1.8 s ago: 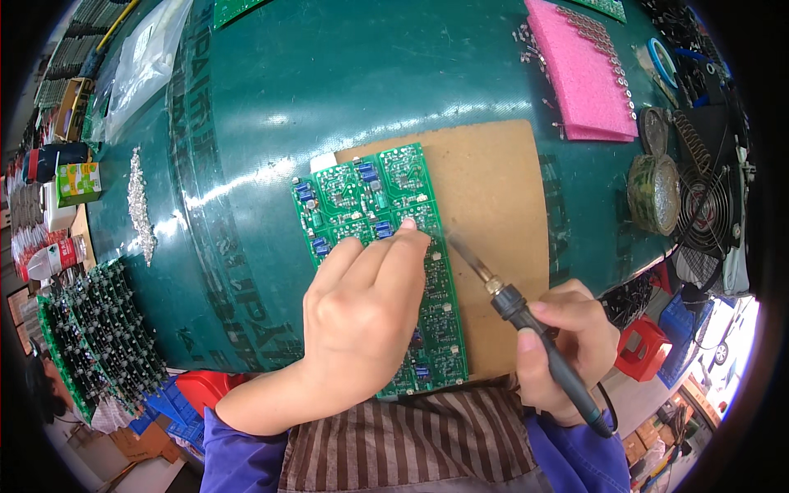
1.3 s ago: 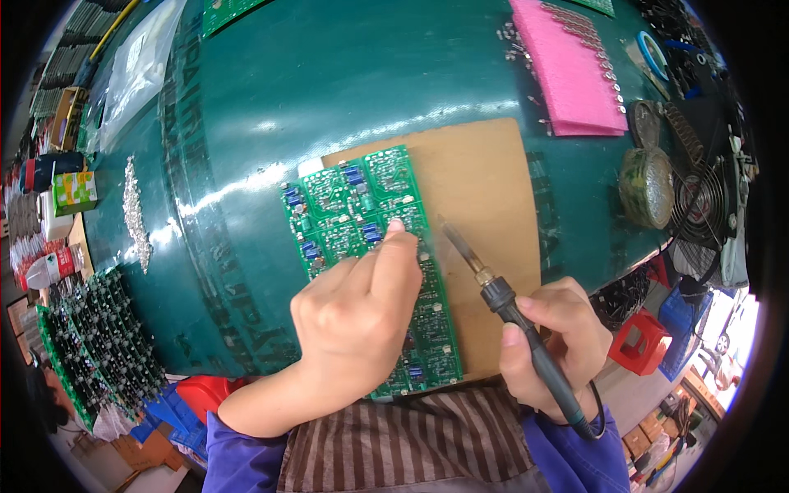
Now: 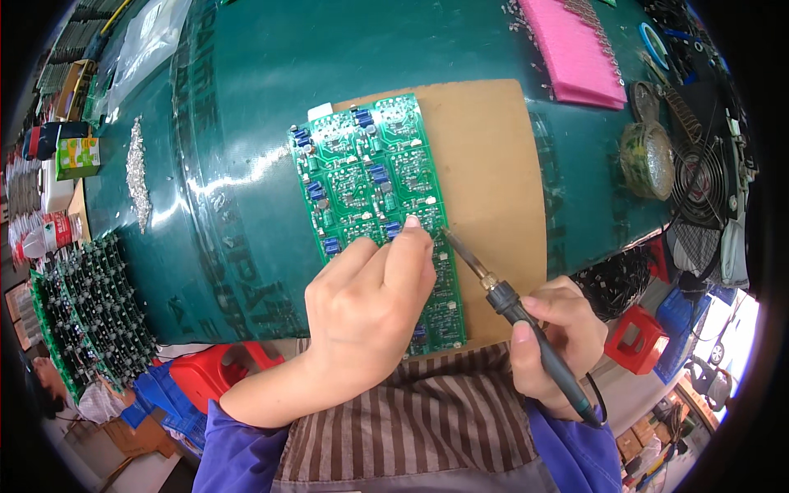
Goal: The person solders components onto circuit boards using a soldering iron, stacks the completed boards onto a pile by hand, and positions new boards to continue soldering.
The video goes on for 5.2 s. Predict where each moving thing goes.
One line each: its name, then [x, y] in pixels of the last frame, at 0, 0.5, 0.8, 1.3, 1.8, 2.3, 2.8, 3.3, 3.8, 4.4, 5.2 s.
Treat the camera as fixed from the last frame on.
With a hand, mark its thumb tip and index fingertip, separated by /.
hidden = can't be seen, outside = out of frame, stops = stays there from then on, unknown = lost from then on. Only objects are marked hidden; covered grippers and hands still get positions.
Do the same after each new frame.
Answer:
soldering iron: [520, 320] [522, 320] [517, 320] [515, 320] [535, 343] [518, 360] [540, 358] [560, 356] [636, 287] [516, 389] [512, 390]
left hand: [412, 247]/[416, 245] [413, 240]/[414, 243] [415, 244]/[423, 237] [410, 253]/[423, 238] [414, 298]/[425, 273] [426, 298]/[430, 294] [422, 298]/[431, 293] [419, 303]/[431, 294] [419, 341]/[431, 331] [428, 326]/[431, 339] [429, 327]/[438, 329]
right hand: [512, 323]/[529, 302] [513, 323]/[530, 301] [512, 328]/[527, 305] [509, 326]/[524, 303] [526, 348]/[542, 328] [510, 363]/[526, 346] unknown

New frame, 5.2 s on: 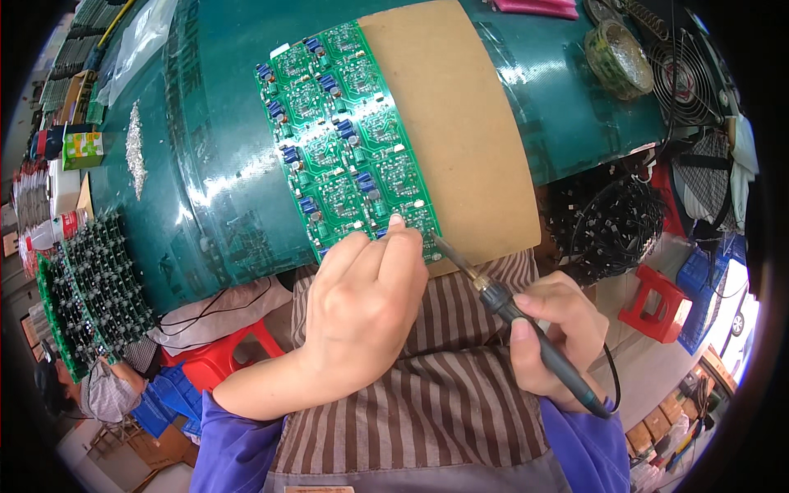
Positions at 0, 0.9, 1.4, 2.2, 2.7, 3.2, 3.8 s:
soldering iron: [515, 318] [677, 187] [513, 124] [396, 93] [392, 92] [421, 118] [421, 159]
left hand: [408, 248]/[414, 243] [402, 273]/[412, 255] [250, 109]/[256, 94] [302, 93]/[291, 77] [300, 91]/[292, 73] [286, 104]/[281, 89] [315, 147]/[311, 123]
right hand: [511, 321]/[524, 302] [665, 175]/[671, 164] [505, 118]/[515, 94] [391, 98]/[401, 74] [388, 99]/[398, 75] [423, 132]/[433, 95] [417, 169]/[424, 134]

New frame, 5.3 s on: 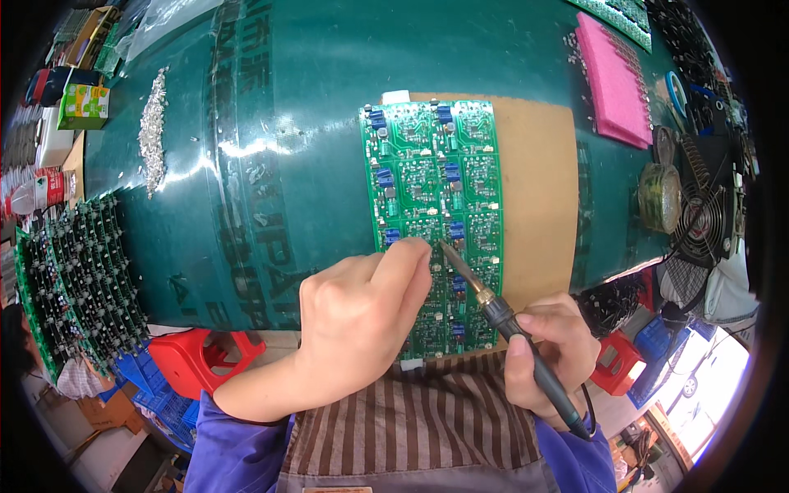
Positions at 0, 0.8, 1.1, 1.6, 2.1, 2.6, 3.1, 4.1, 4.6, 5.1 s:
soldering iron: [515, 334] [513, 335] [525, 337] [509, 337] [593, 320] [634, 293] [504, 375] [499, 375] [503, 404] [498, 402]
thin solder wire: hidden hidden [434, 253] [414, 261] [392, 270] hidden hidden hidden hidden hidden
left hand: [416, 262]/[419, 251] [411, 262]/[417, 254] [405, 272]/[413, 262] [411, 261]/[414, 249] [385, 276]/[391, 270] [408, 292]/[415, 284] [410, 305]/[419, 299] [418, 307]/[424, 300] [420, 349]/[422, 344] [415, 342]/[421, 338]
right hand: [509, 337]/[524, 318] [505, 338]/[520, 320] [517, 344]/[534, 325] [502, 339]/[518, 321] [596, 324]/[610, 310] [633, 296]/[643, 286] [497, 375]/[514, 363] [494, 377]/[509, 366] [499, 406]/[515, 396] [493, 401]/[507, 393]

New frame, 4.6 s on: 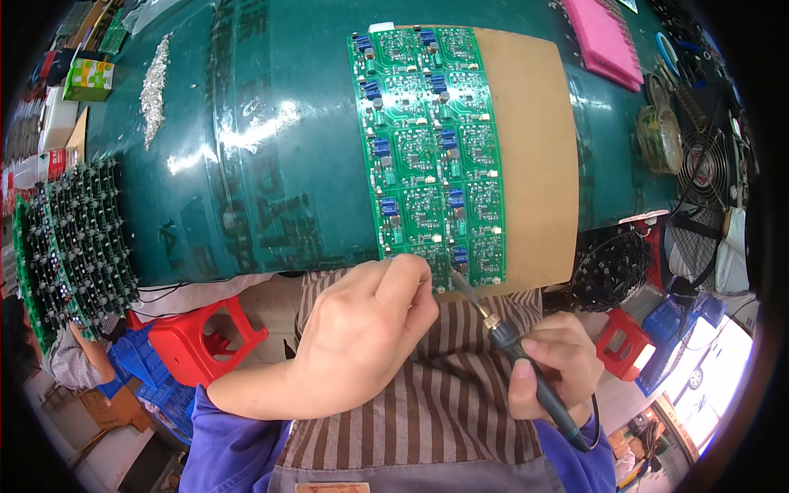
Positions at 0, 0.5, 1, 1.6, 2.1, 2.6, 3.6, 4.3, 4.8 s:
soldering iron: [518, 355] [511, 354] [508, 354] [584, 319] [657, 226] [639, 131] [650, 136] [647, 136] [592, 165]
green circuit board panel: [433, 150] [433, 150] [433, 150] [433, 150] [428, 154] [539, 156] [511, 192] [480, 153] [36, 253]
brown cardboard sheet with white foam strip: [502, 153] [502, 153] [502, 153] [502, 153] [502, 153] [502, 153] [502, 153] [502, 153] [483, 156]
left hand: [419, 289]/[420, 278] [414, 283]/[419, 275] [417, 287]/[421, 280] [423, 292]/[431, 283] [381, 264]/[349, 230] [457, 279]/[475, 240] [364, 257]/[374, 240] [346, 240]/[350, 225] [71, 326]/[80, 341]
right hand: [513, 359]/[532, 342] [505, 354]/[521, 341] [501, 356]/[517, 343] [587, 322]/[602, 307] [662, 204]/[658, 196] [568, 145]/[618, 116] [595, 167]/[633, 128] [594, 156]/[631, 128] [559, 179]/[584, 167]

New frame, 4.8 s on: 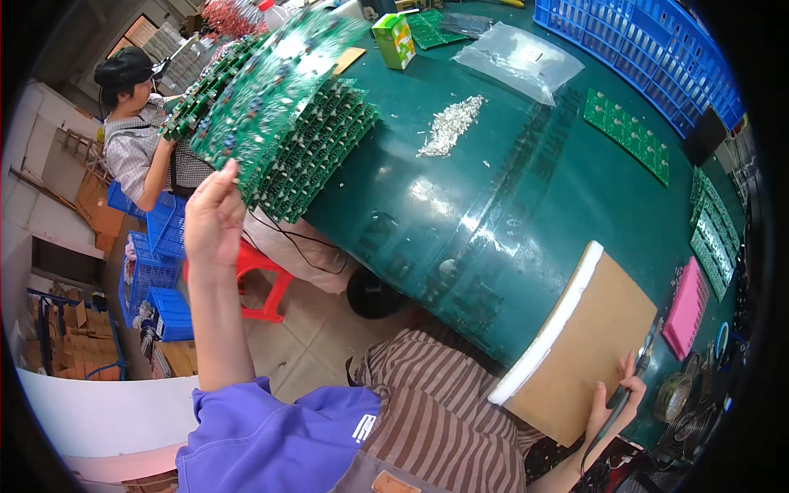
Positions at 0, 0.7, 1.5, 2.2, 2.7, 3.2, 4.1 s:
soldering iron: [626, 388] [589, 403] [659, 457] hidden hidden [713, 209] [663, 268]
green circuit board panel: [627, 133] [627, 133] [626, 138] [614, 161] [591, 222] [584, 205] [584, 205]
brown cardboard sheet with white foam strip: [579, 345] [581, 342] [613, 400] [643, 433] [688, 373] [646, 275] [605, 198]
left hand: [229, 164]/[223, 182] [270, 189]/[265, 178] [588, 114]/[568, 105] [565, 146]/[553, 121] [534, 202]/[524, 168] [582, 299]/[579, 278] [549, 193]/[541, 165]
right hand: [603, 386]/[621, 387] [537, 441]/[576, 419] [627, 476]/[638, 477] unknown

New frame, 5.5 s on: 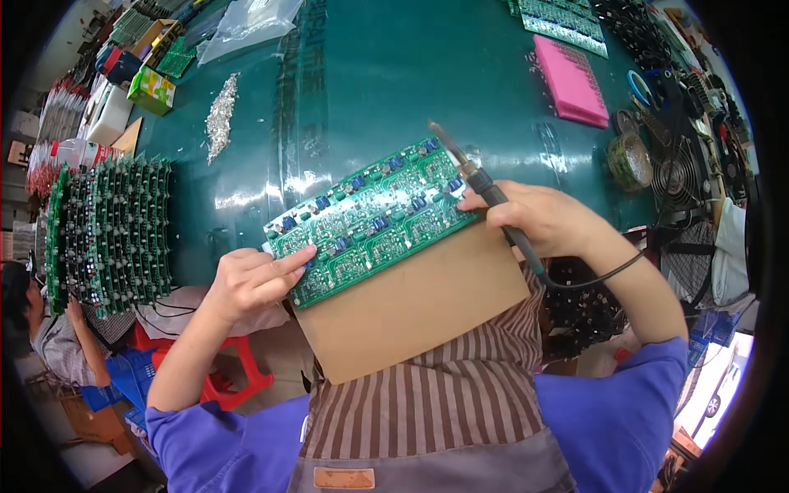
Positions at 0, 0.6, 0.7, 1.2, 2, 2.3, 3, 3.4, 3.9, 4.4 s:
soldering iron: [491, 197] [495, 117] [491, 113] [520, 140] [554, 198] [550, 195] [558, 200] [562, 237] [552, 234] [551, 232]
green circuit board panel: [372, 222] [454, 219] [458, 215] [463, 203] [460, 196] stops
brown cardboard sheet with white foam strip: [401, 277] [501, 225] [508, 217] [509, 209] [504, 187] stops
left hand: [287, 275]/[284, 276] [465, 290]/[448, 310] [477, 288]/[466, 301] [386, 187]/[424, 176] [468, 148]/[471, 135] [466, 151]/[469, 143] [465, 149]/[472, 139] [470, 194]/[479, 176] [472, 188]/[481, 175] [473, 185]/[482, 175]
right hand: [501, 251]/[494, 224] [503, 142]/[484, 116] [496, 139]/[480, 113] [511, 159]/[506, 138] [550, 199]/[554, 182] [545, 197]/[550, 179] [550, 204]/[556, 183] [557, 244]/[564, 219] [549, 241]/[558, 220] [547, 239]/[554, 217]

